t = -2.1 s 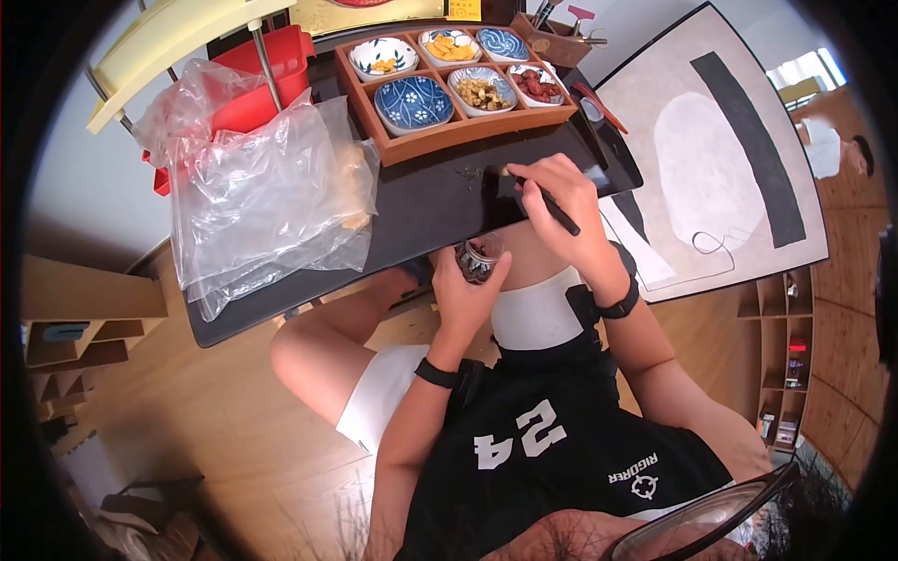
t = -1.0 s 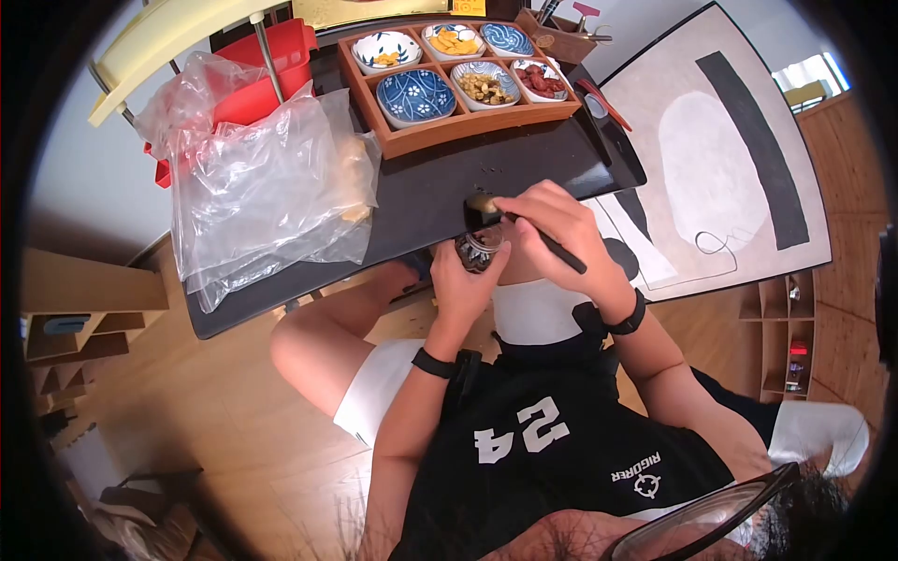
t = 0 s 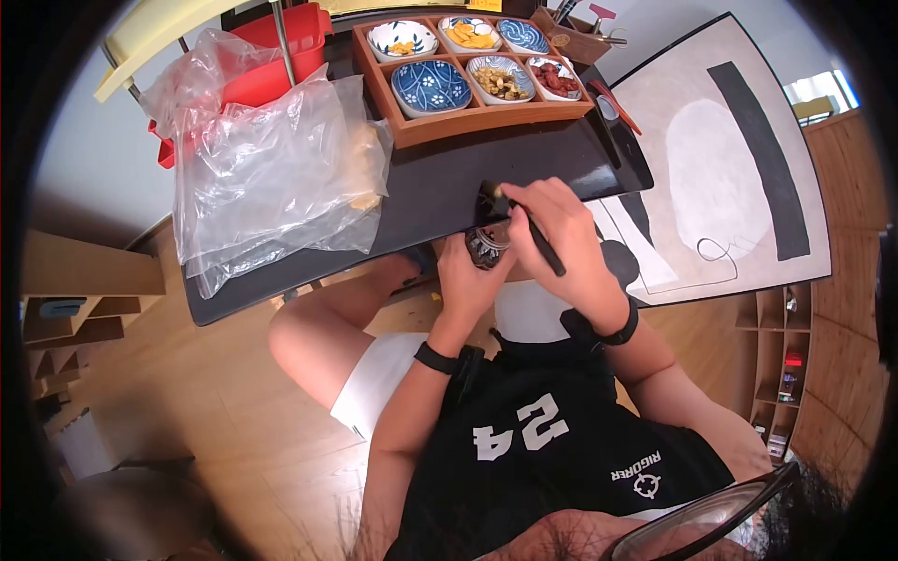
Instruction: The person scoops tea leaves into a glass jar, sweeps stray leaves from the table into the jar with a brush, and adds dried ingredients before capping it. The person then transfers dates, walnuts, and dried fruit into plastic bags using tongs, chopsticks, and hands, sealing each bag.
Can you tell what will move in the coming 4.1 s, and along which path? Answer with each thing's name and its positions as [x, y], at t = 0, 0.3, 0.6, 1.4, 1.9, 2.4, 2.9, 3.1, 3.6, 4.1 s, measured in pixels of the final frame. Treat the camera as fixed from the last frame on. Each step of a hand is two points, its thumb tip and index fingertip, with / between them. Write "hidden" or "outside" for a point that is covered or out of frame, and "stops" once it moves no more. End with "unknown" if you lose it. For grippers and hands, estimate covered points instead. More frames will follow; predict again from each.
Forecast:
black-handled metal spoon: [529, 224] [537, 217] [536, 242] [545, 250] [543, 260] [557, 209] [534, 212] [517, 242] [509, 247] [560, 184]
left hand: [511, 243]/[481, 222] [510, 242]/[480, 221] [510, 241]/[480, 220] [514, 244]/[486, 222] [511, 242]/[483, 223] [516, 244]/[485, 224] [515, 245]/[485, 224] [500, 241]/[466, 219] [496, 241]/[462, 223] [502, 245]/[473, 228]
right hand: [520, 217]/[515, 195] [526, 216]/[519, 192] [528, 236]/[521, 213] [534, 247]/[526, 220] [535, 250]/[525, 225] [546, 205]/[538, 185] [524, 209]/[514, 187] [511, 240]/[497, 213] [508, 245]/[493, 219] [547, 182]/[536, 162]

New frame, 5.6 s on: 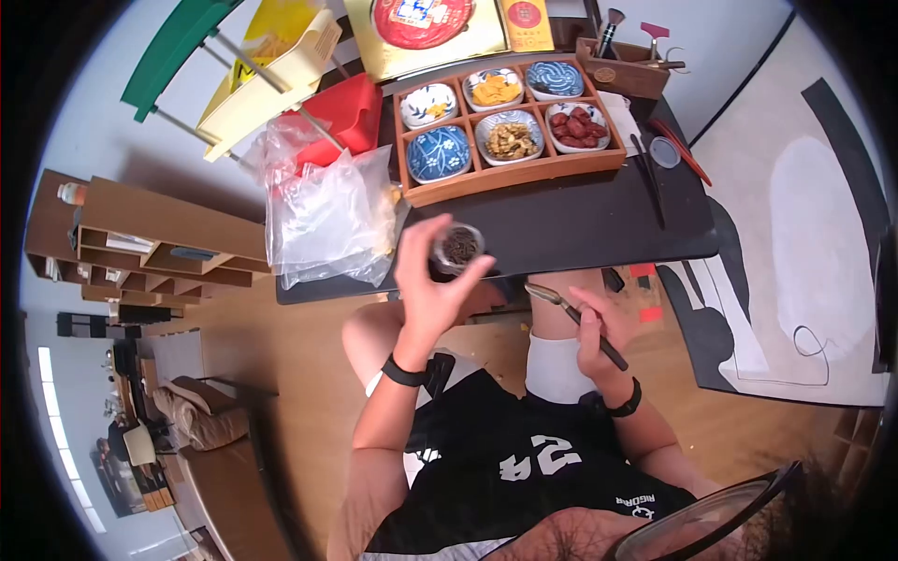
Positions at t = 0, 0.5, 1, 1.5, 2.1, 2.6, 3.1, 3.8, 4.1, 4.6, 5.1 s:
small glass jar of tea leaves: [456, 250] [495, 237] [520, 237] [520, 237] [501, 237] [499, 234] [499, 227] [499, 229] [499, 232] [501, 208] [511, 207]
black-handled metal spoon: [579, 320] [630, 315] [706, 185] [811, 343] hidden [571, 39] [582, 52] [563, 25] [556, 18] [571, 61] [582, 68]
left hand: [482, 256]/[446, 218] [521, 252]/[484, 210] [530, 244]/[520, 209] [528, 248]/[516, 210] [503, 231]/[505, 207] [498, 235]/[504, 208] [492, 218]/[499, 205] [490, 219]/[501, 205] [490, 221]/[501, 207] [500, 206]/[503, 188] [508, 207]/[505, 183]
right hand: [587, 312]/[575, 293] [665, 322]/[617, 274] [691, 150]/[687, 184] [820, 321]/[806, 348] unknown

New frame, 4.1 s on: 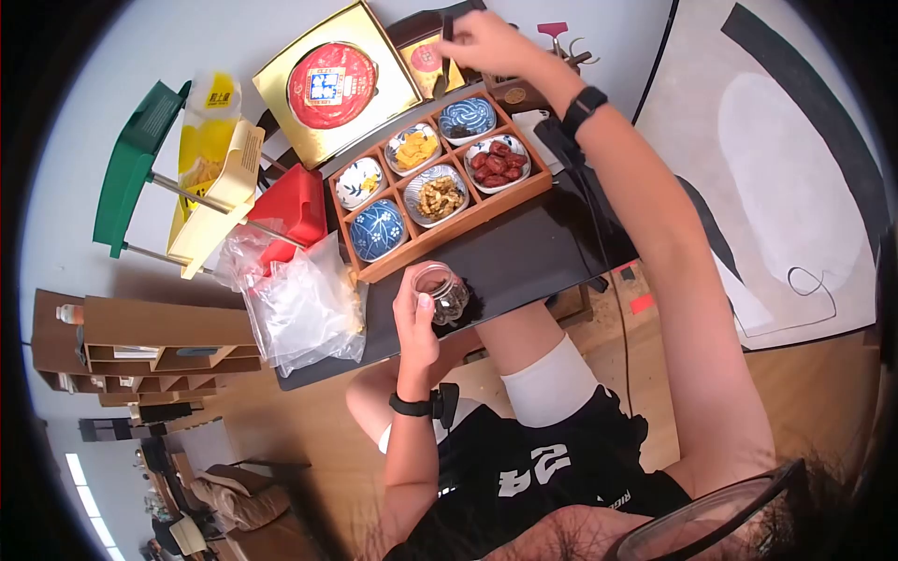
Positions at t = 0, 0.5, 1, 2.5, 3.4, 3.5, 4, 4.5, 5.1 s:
small glass jar of tea leaves: [441, 295] [435, 274] [442, 272] [409, 155] stops
black-handled metal spoon: [445, 59] [475, 95] [487, 98] [488, 106] [485, 78] [483, 85] [485, 100] [485, 88] [482, 75]
left hand: [425, 291]/[441, 267] [428, 277]/[436, 250] [433, 278]/[436, 246] [439, 159]/[396, 144] [438, 161]/[402, 145] stops
right hand: [435, 54]/[454, 51] [472, 85]/[482, 87] [484, 84]/[500, 101] [492, 89]/[495, 102] [482, 65]/[484, 71] [479, 74]/[485, 76] [481, 89]/[499, 102] [488, 65]/[499, 86] [484, 61]/[479, 67]

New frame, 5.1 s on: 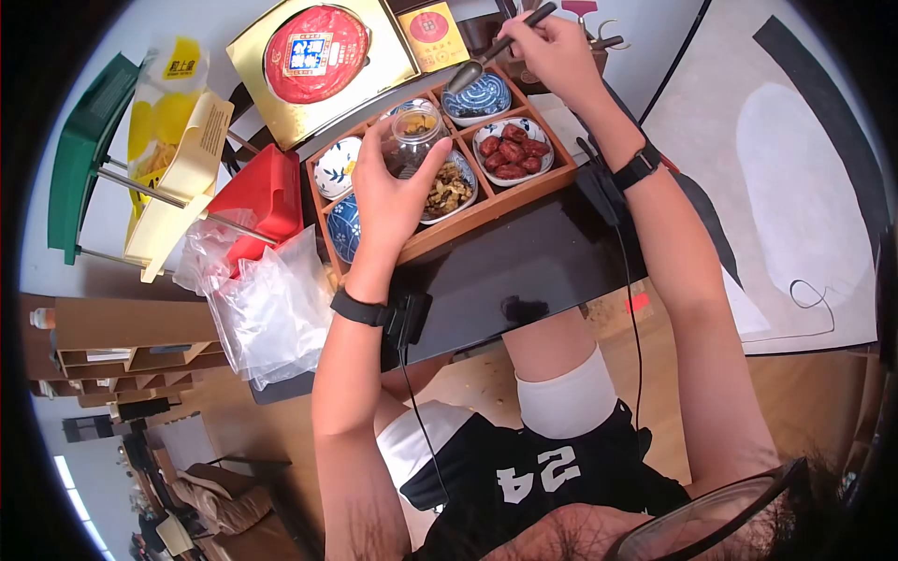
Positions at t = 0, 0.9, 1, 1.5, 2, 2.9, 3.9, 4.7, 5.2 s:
black-handled metal spoon: [501, 46] [464, 67] [476, 50] [508, 65] [498, 65] [495, 71] [495, 52] [491, 58] [483, 47]
right hand: [506, 30]/[498, 37] [475, 48]/[462, 51] [488, 35]/[474, 39] [496, 51]/[514, 54] [505, 47]/[511, 67] [492, 57]/[505, 65] [498, 36]/[489, 35] [498, 40]/[504, 61] [496, 34]/[477, 34]

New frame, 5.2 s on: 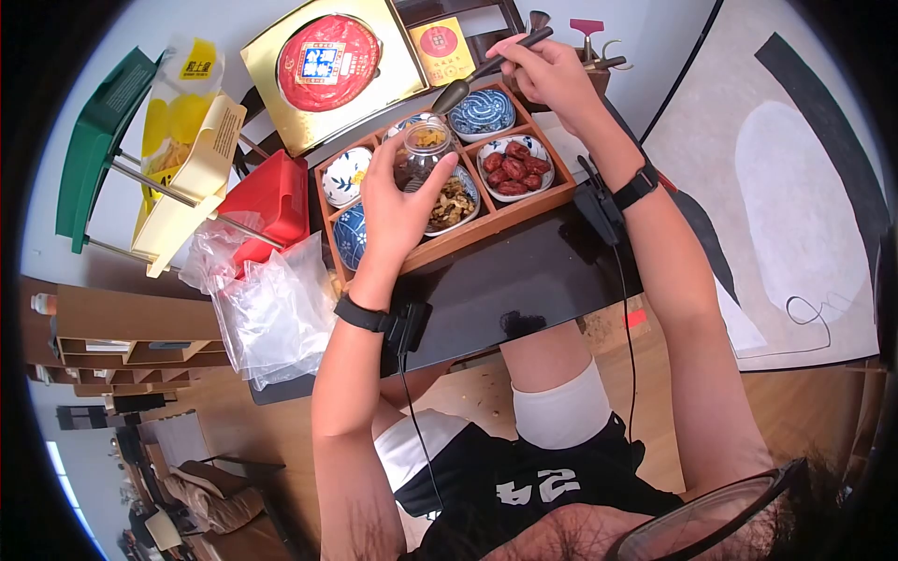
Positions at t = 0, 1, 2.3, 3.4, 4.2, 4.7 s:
black-handled metal spoon: [490, 66] [499, 87] [484, 83] [494, 121] [502, 123] [502, 123]
round clear jar lid: hidden hidden hidden hidden [615, 166] [609, 120]
left hand: [448, 159]/[416, 136] [439, 155]/[392, 126] [435, 148]/[398, 131] stops
right hand: [502, 54]/[485, 53] [500, 69]/[509, 87] [494, 73]/[491, 69] [522, 123]/[525, 110] [629, 179]/[595, 147] [611, 141]/[597, 114]

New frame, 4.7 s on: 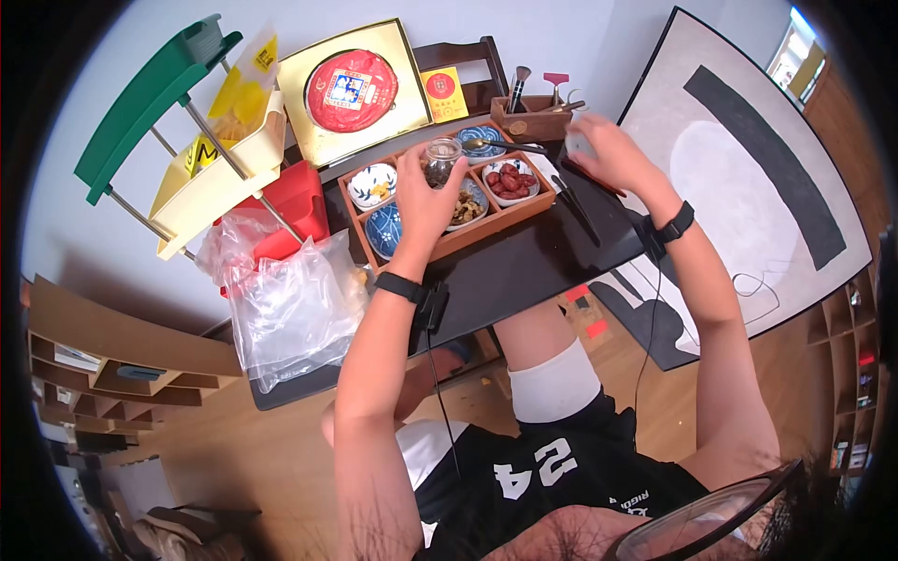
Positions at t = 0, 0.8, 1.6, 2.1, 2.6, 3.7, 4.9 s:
small glass jar of tea leaves: [441, 161] [439, 162] [436, 158] [431, 157] [437, 157] [435, 160] [510, 110]
round clear jar lid: [578, 144] [441, 133] [436, 137] [436, 139] [441, 141] [445, 144] [528, 99]
left hand: [464, 162]/[430, 146] [461, 162]/[429, 146] [437, 148]/[424, 144] [421, 148]/[414, 141] [420, 148]/[423, 141] [420, 147]/[419, 142] [424, 157]/[414, 131]
right hand: [579, 159]/[570, 141] [453, 140]/[451, 126] [456, 142]/[442, 129] [454, 144]/[442, 135] [451, 150]/[444, 115] [446, 158]/[437, 123] [530, 101]/[529, 90]

